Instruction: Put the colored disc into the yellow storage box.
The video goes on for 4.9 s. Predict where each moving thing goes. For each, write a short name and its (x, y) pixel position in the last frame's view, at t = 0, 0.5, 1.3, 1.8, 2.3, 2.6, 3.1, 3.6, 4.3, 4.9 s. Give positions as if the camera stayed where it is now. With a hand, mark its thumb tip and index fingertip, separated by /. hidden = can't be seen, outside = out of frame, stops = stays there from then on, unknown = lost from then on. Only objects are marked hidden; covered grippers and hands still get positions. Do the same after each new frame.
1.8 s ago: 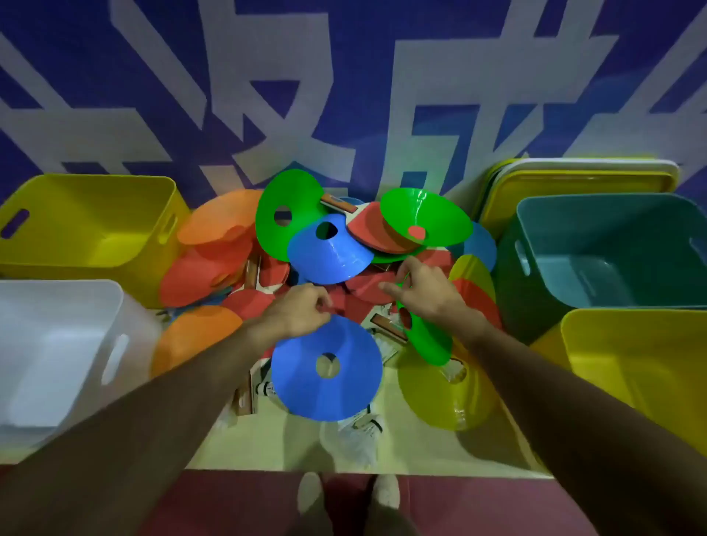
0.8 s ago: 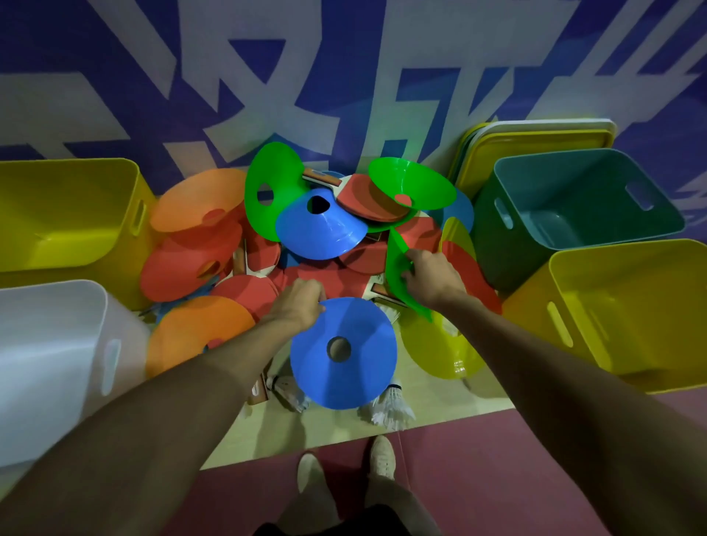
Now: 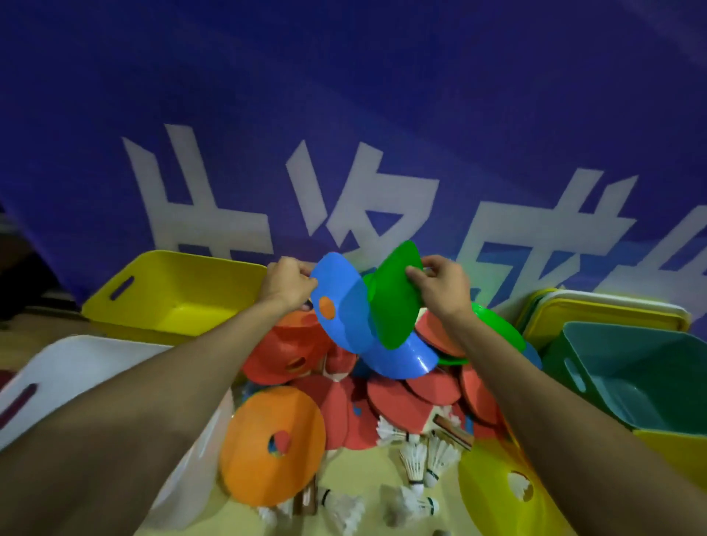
blue disc cone: (340, 303) (204, 266) (163, 319) stops
green disc cone: (393, 294) (270, 255) (199, 322) stops
red disc cone: (285, 351) (285, 351) (285, 351) (285, 351) (285, 351) (285, 351) (292, 338) (287, 323) (170, 267) (192, 315)
orange disc cone: (308, 307) (308, 307) (308, 307) (308, 307) (308, 307) (306, 308) (304, 306) (347, 278) (228, 259) (228, 322)
left hand: (307, 283)/(321, 283) (157, 258)/(157, 251) (139, 272)/(147, 273) (260, 276)/(261, 288) (297, 355)/(299, 358) (299, 386)/(293, 375) (288, 351)/(293, 350) (286, 289)/(286, 288) (148, 237)/(148, 236) (160, 281)/(166, 271)
right hand: (405, 270)/(408, 271) (288, 226)/(288, 224) (212, 277)/(212, 275) (310, 276)/(305, 275) (311, 318)/(305, 317) (306, 334)/(305, 322) (320, 304)/(317, 309) (355, 263)/(358, 255) (227, 241)/(232, 236) (221, 269)/(219, 275)

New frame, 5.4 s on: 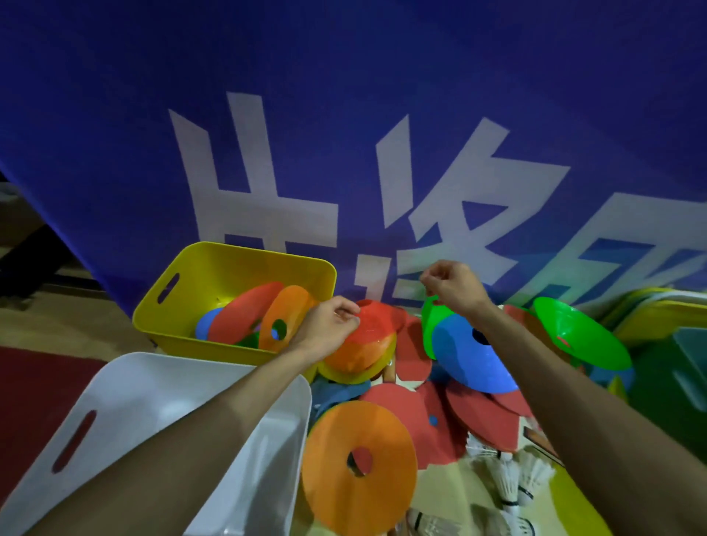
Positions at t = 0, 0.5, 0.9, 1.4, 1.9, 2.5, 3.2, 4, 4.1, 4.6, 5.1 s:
yellow disc cone: (359, 367) (359, 367) (366, 360) (370, 344) (335, 271) (215, 281) (231, 315) stops
green disc cone: (434, 320) (449, 303) (448, 311) (443, 301) (394, 259) (268, 271) (291, 315) stops
left hand: (356, 320)/(360, 314) (386, 370)/(375, 369) (367, 371)/(374, 371) (390, 315)/(389, 312) (341, 234)/(333, 232) (196, 241)/(190, 242) (301, 263)/(305, 257) (373, 354)/(375, 354) (373, 352)/(375, 353) (362, 350)/(364, 347) (358, 347)/(362, 345)
right hand: (423, 277)/(423, 284) (423, 311)/(433, 312) (453, 323)/(453, 306) (467, 296)/(460, 281) (415, 236)/(413, 222) (277, 252)/(275, 240) (363, 277)/(359, 277) (419, 327)/(414, 327) (412, 326)/(407, 321) (397, 311)/(412, 304) (386, 305)/(391, 305)

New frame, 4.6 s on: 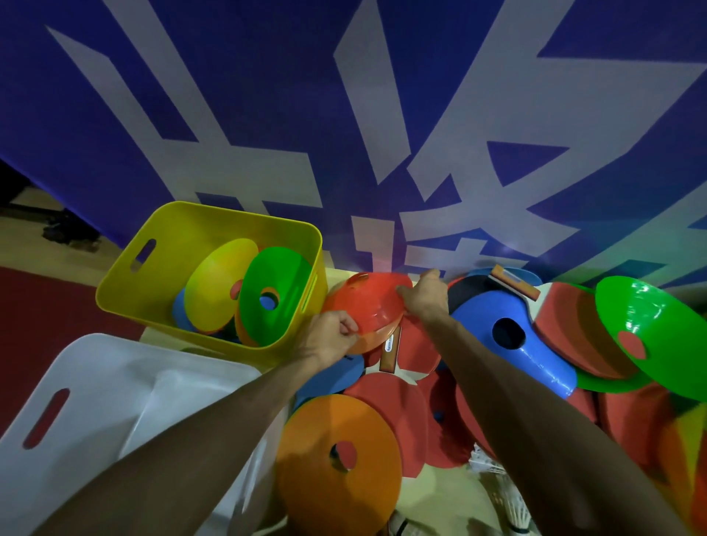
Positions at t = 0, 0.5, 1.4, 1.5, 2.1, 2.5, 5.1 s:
red disc cone: (370, 301) (366, 294) (439, 279) (437, 273) (447, 216) (339, 153) (259, 307)
orange disc cone: (371, 335) (373, 332) (359, 299) (358, 294) (371, 288) (304, 235) (185, 266)
left hand: (355, 335)/(357, 331) (348, 332)/(353, 329) (374, 336)/(369, 299) (374, 324)/(372, 297) (346, 259)/(352, 255) (199, 216)/(215, 210) unknown
right hand: (403, 288)/(425, 278) (388, 281)/(393, 281) (488, 273)/(488, 270) (483, 268)/(482, 264) (509, 219)/(516, 206) (396, 167)/(393, 148) (485, 418)/(472, 412)

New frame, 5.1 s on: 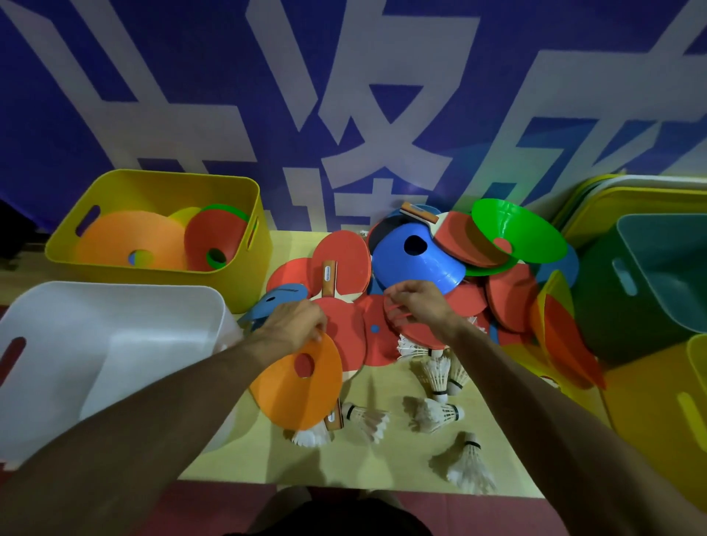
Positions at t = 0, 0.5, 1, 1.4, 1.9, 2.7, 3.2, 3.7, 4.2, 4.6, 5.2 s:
orange disc cone: hidden (305, 358) (294, 301) (267, 243) (233, 171) (155, 212) (138, 239) stops
yellow disc cone: hidden (277, 395) (277, 395) (275, 376) (289, 286) (196, 211) (215, 243) stops
right hand: (398, 300)/(390, 301) (397, 292)/(387, 290) (349, 319)/(343, 326) (327, 344)/(319, 337) (327, 240)/(326, 235) (226, 194)/(228, 188) (256, 215)/(250, 215) (383, 226)/(375, 229) (504, 246)/(496, 247) (502, 237)/(508, 236) (509, 243)/(499, 236)

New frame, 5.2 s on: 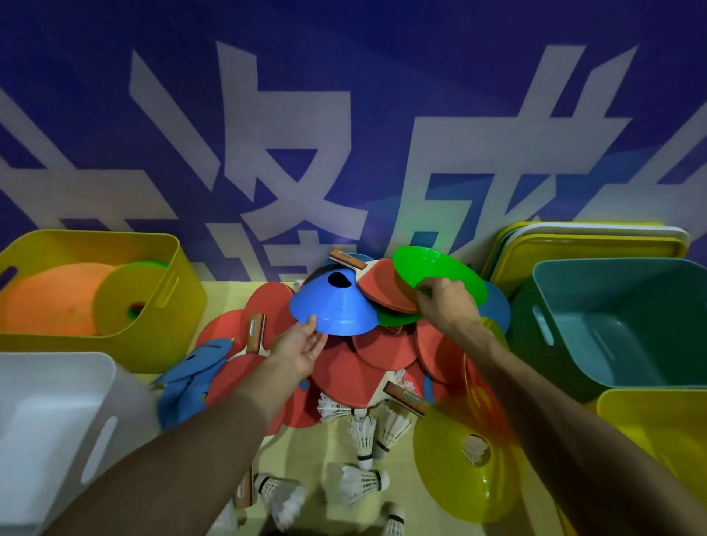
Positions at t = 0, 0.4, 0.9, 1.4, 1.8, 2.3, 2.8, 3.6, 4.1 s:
blue disc cone: (335, 302) (325, 283) (200, 206) (37, 239) (67, 288) (87, 295) stops
green disc cone: (439, 274) (383, 284) (283, 238) (84, 226) (112, 281) (133, 298) stops
green disc cone: (398, 317) (398, 317) (398, 317) (398, 317) (398, 317) (398, 317) (398, 317) (408, 298) (400, 259)
red and black table tennis paddle: (386, 284) (386, 284) (386, 284) (386, 284) (386, 284) (386, 284) (386, 284) (386, 284) (385, 269)
left hand: (321, 319)/(317, 317) (308, 283)/(301, 281) (158, 205)/(150, 200) outside outside (76, 275)/(90, 262) (290, 290)/(303, 286) (365, 299)/(377, 295) (350, 284)/(364, 280)
right hand: (423, 294)/(417, 286) (394, 286)/(388, 284) (286, 233)/(286, 222) (66, 234)/(66, 221) (76, 313)/(81, 300) (187, 297)/(191, 302) (401, 293)/(393, 290) (434, 298)/(438, 304) (429, 248)/(429, 241)

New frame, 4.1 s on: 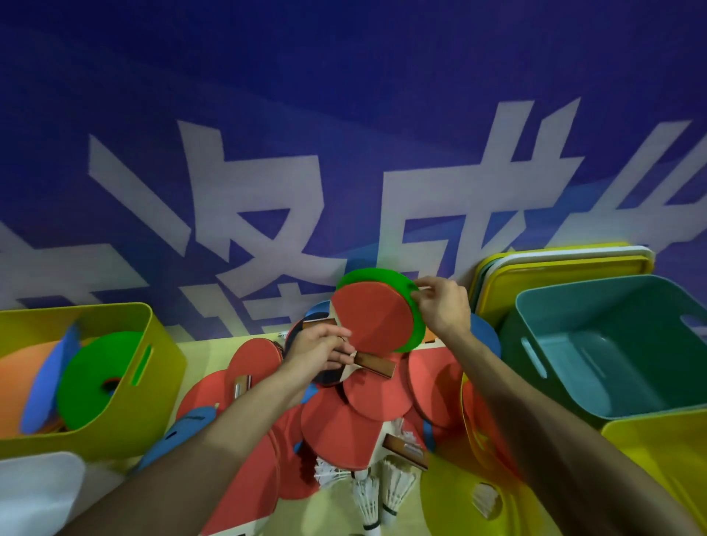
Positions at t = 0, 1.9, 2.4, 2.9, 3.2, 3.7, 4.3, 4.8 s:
green disc cone: (384, 304) (529, 339) (461, 281) (287, 227) (170, 236) (98, 298) (103, 375) (103, 375)
red disc cone: (488, 425) hidden (470, 391) (264, 351) (123, 342) outside (52, 351) (52, 351)
red and black table tennis paddle: (370, 317) (354, 395) stops
right hand: (412, 293)/(411, 284) (597, 381)/(605, 377) (518, 321)/(526, 316) (324, 256)/(332, 247) (202, 269)/(199, 263) (69, 305)/(76, 293) (111, 359)/(98, 356) (377, 381)/(367, 372)

